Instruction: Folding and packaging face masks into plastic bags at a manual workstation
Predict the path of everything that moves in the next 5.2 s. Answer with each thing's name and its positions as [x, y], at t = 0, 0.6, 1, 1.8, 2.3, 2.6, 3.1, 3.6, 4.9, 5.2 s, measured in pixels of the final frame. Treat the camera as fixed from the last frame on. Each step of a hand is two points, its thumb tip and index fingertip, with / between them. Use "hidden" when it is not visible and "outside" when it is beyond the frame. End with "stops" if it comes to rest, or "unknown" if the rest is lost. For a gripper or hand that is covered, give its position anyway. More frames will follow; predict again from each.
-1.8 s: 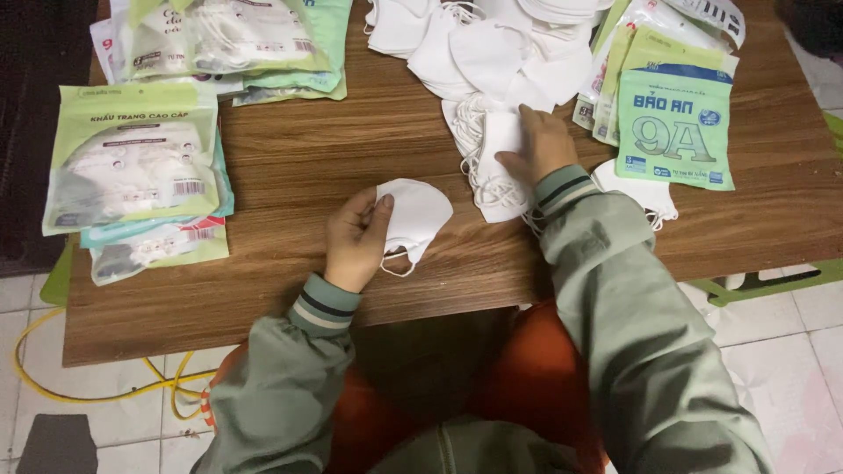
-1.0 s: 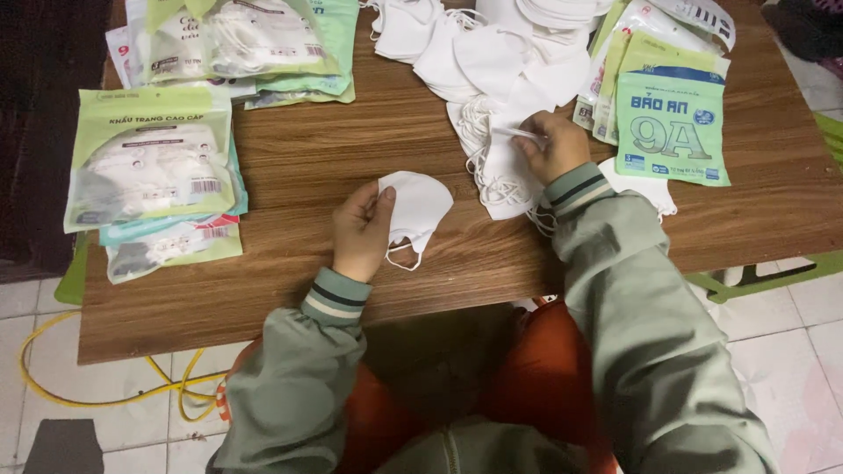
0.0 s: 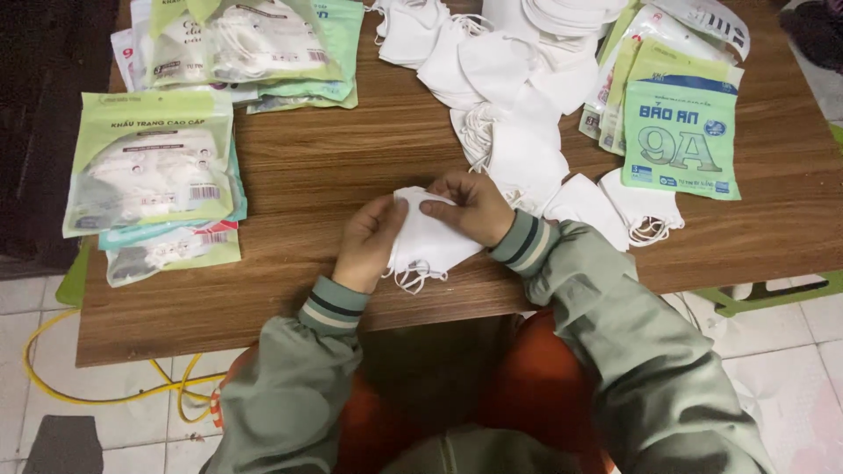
white folded face mask: [527, 161] [527, 161] [511, 152] [436, 222] hidden hidden hidden hidden hidden hidden
white folded face mask: hidden hidden hidden [517, 154] [517, 154] [508, 155] [448, 223] [435, 231] hidden hidden
white folded face mask: hidden hidden hidden hidden hidden hidden [525, 156] [525, 156] [511, 164] [493, 188]
left hand: [407, 204]/[411, 196] [383, 200]/[378, 167] [387, 210]/[404, 197] [404, 203]/[406, 201] [395, 197]/[397, 196] [389, 197]/[393, 196] [393, 197]/[400, 197] [417, 202]/[418, 199] [386, 198]/[388, 197] [387, 195]/[387, 193]
right hand: [422, 209]/[426, 198] [511, 162]/[527, 121] [520, 152]/[523, 138] [450, 200]/[450, 187] [512, 168]/[525, 127] [519, 146]/[522, 130] [451, 201]/[446, 192] [430, 208]/[429, 197] [517, 159]/[529, 139] [508, 173]/[507, 158]

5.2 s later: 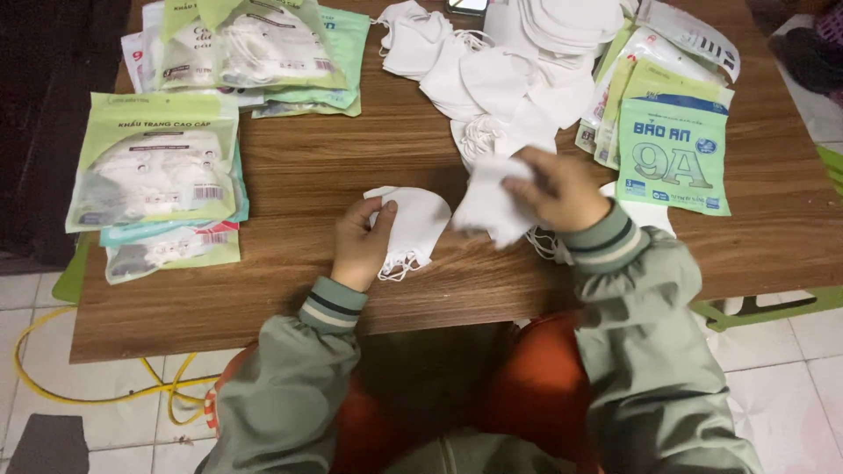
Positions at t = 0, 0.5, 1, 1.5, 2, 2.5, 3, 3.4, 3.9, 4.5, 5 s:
stack of white face masks: [412, 225] [426, 242] [410, 227] [418, 231] [411, 230] [428, 244] [421, 233] [424, 233] [418, 233] [422, 240] [428, 241]
white folded face mask: [495, 200] [440, 240] hidden hidden hidden hidden hidden hidden hidden hidden hidden
white folded face mask: hidden [517, 179] [517, 179] [511, 175] [478, 226] [443, 242] hidden hidden hidden hidden hidden
white folded face mask: hidden hidden hidden hidden hidden [518, 175] [518, 175] [518, 175] [527, 171] [440, 235] [439, 238]
left hand: [391, 203]/[390, 202] [414, 209]/[418, 210] [397, 209]/[398, 208] [391, 205]/[395, 203] [400, 217]/[401, 192] [420, 220]/[419, 212] [403, 213]/[403, 211] [403, 212]/[404, 210] [397, 211]/[399, 210] [399, 208]/[405, 208] [408, 213]/[409, 210]
right hand: [510, 186]/[509, 171] [437, 230]/[438, 224] [501, 176]/[501, 154] [512, 174]/[525, 151] [481, 203]/[484, 191] [431, 229]/[433, 220] [514, 181]/[528, 150] [522, 176]/[542, 145] [546, 152]/[544, 144] [449, 204]/[448, 200] [445, 206]/[445, 202]

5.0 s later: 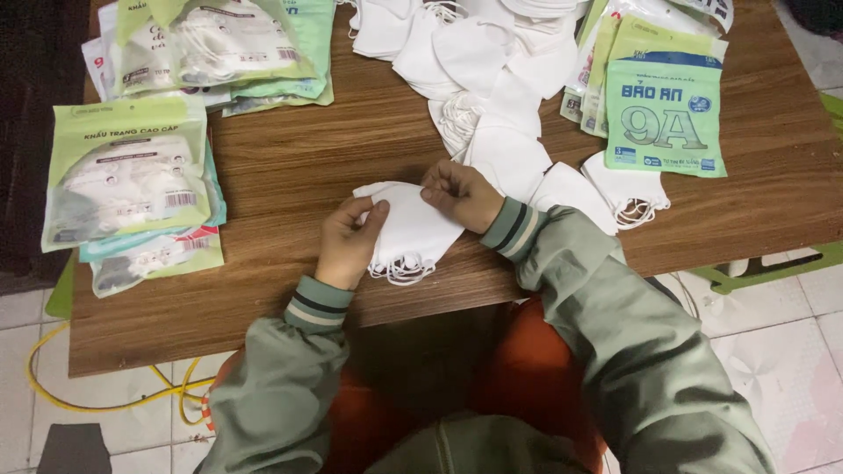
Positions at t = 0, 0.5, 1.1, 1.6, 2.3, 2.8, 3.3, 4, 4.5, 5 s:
stack of white face masks: [408, 230] [414, 227] [414, 228] [395, 235] [414, 240] [425, 236] [412, 224] [402, 217] [410, 230] [367, 199]
white folded face mask: [510, 158] [510, 158] [494, 155] [432, 218] [426, 236] hidden hidden hidden hidden hidden
white folded face mask: hidden hidden hidden [500, 154] [500, 154] [500, 154] [470, 161] [446, 155] [412, 225] hidden
left hand: [385, 203]/[386, 200] [381, 204]/[383, 201] [382, 205]/[383, 204] [381, 201]/[384, 200] [395, 211]/[393, 209] [394, 211]/[395, 211] [376, 200]/[382, 196] [359, 194]/[350, 158] [382, 196]/[391, 189] [325, 177]/[328, 174]
right hand: [423, 192]/[423, 188] [503, 158]/[511, 129] [510, 137]/[519, 125] [429, 198]/[430, 185] [418, 219]/[417, 206] [493, 158]/[509, 122] [491, 139]/[496, 116] [461, 160]/[462, 138] [417, 212]/[416, 205] [496, 177]/[514, 154]

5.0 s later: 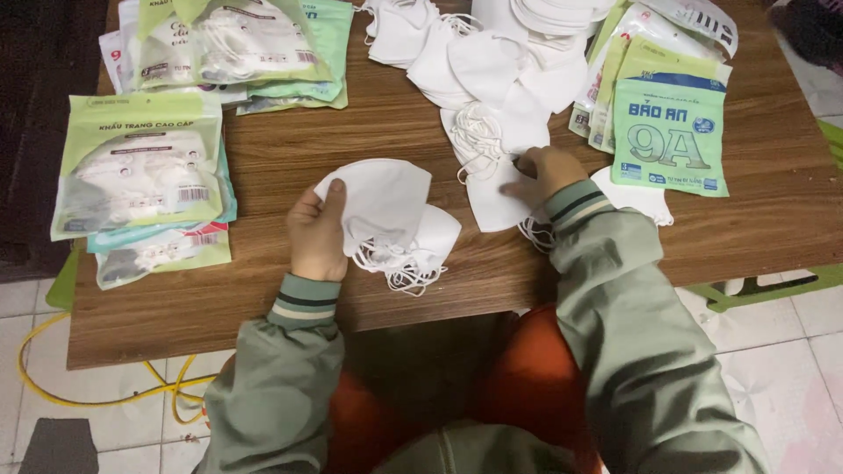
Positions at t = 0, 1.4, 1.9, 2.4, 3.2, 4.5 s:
stack of white face masks: [379, 204] [409, 222] [414, 236] [418, 242] [313, 178] [344, 194]
small bunch of white face masks: [432, 242] hidden hidden hidden [397, 235] [487, 218]
white folded face mask: [499, 200] [420, 186] [418, 232] [419, 243] hidden hidden
white folded face mask: [483, 65] [483, 65] [483, 65] [483, 65] [483, 65] [530, 89]
left hand: [339, 181]/[342, 178] [375, 196]/[383, 194] [389, 197]/[405, 199] [388, 199]/[412, 214] [266, 170]/[265, 164] [327, 186]/[320, 170]
right hand: [505, 189]/[523, 167] [434, 253]/[433, 175] [421, 208]/[419, 180] [423, 207]/[421, 201] [403, 277]/[386, 246] [535, 94]/[533, 67]

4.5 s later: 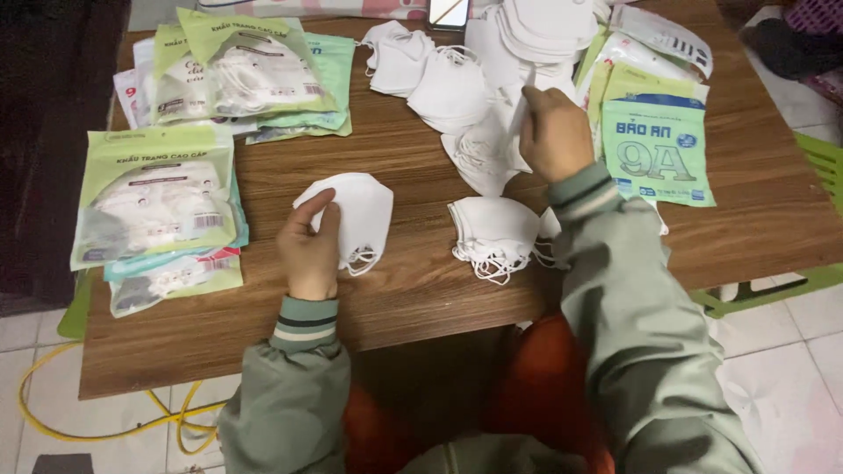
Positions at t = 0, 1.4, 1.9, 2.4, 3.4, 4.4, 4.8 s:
stack of white face masks: [352, 215] [410, 246] [407, 238] [405, 248] [422, 252] [396, 230] [405, 250]
white folded face mask: [523, 112] [419, 240] hidden hidden hidden hidden hidden
white folded face mask: hidden [482, 220] [482, 217] [469, 243] [437, 247] hidden hidden
white folded face mask: hidden hidden hidden hidden hidden [486, 227] [451, 255]
left hand: [335, 208]/[328, 193] [392, 223]/[394, 221] [379, 218]/[384, 217] [394, 222]/[396, 222] [405, 228]/[409, 227] [376, 213]/[379, 211] [405, 227]/[407, 225]
right hand: [527, 116]/[524, 92] [473, 202]/[475, 189] [489, 235]/[493, 194] [466, 221]/[461, 208] [432, 231]/[434, 223] [479, 213]/[478, 205] [443, 230]/[443, 224]

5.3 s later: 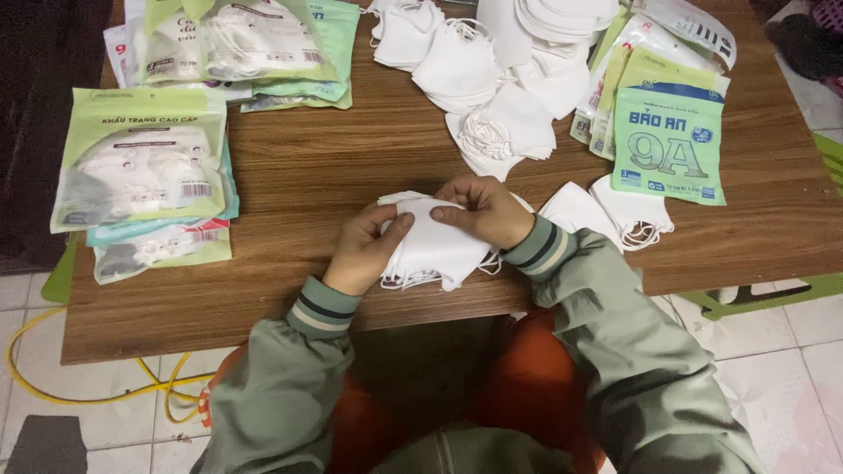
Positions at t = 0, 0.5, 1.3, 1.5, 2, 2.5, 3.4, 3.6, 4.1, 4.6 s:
stack of white face masks: [421, 242] [398, 215] [398, 216] [398, 217] [399, 218] [394, 219] [417, 243] [417, 243] [387, 218] [424, 241]
white folded face mask: hidden [478, 209] [478, 209] [478, 209] [478, 209] [491, 210] [439, 242] [439, 242] hidden hidden
left hand: [410, 215]/[413, 212] [369, 198]/[374, 196] [366, 195]/[371, 191] [369, 197]/[373, 194] [369, 196]/[372, 192] [370, 196]/[375, 194] [408, 217]/[412, 213] [412, 218]/[413, 216] [361, 194]/[365, 194] [403, 213]/[402, 213]
right hand: [434, 216]/[434, 210] [477, 200]/[475, 181] [479, 218]/[481, 183] [478, 222]/[483, 180] [482, 218]/[486, 181] [498, 181]/[496, 174] [437, 207]/[438, 199] [436, 208]/[436, 201] [476, 217]/[478, 179] [492, 189]/[491, 172]

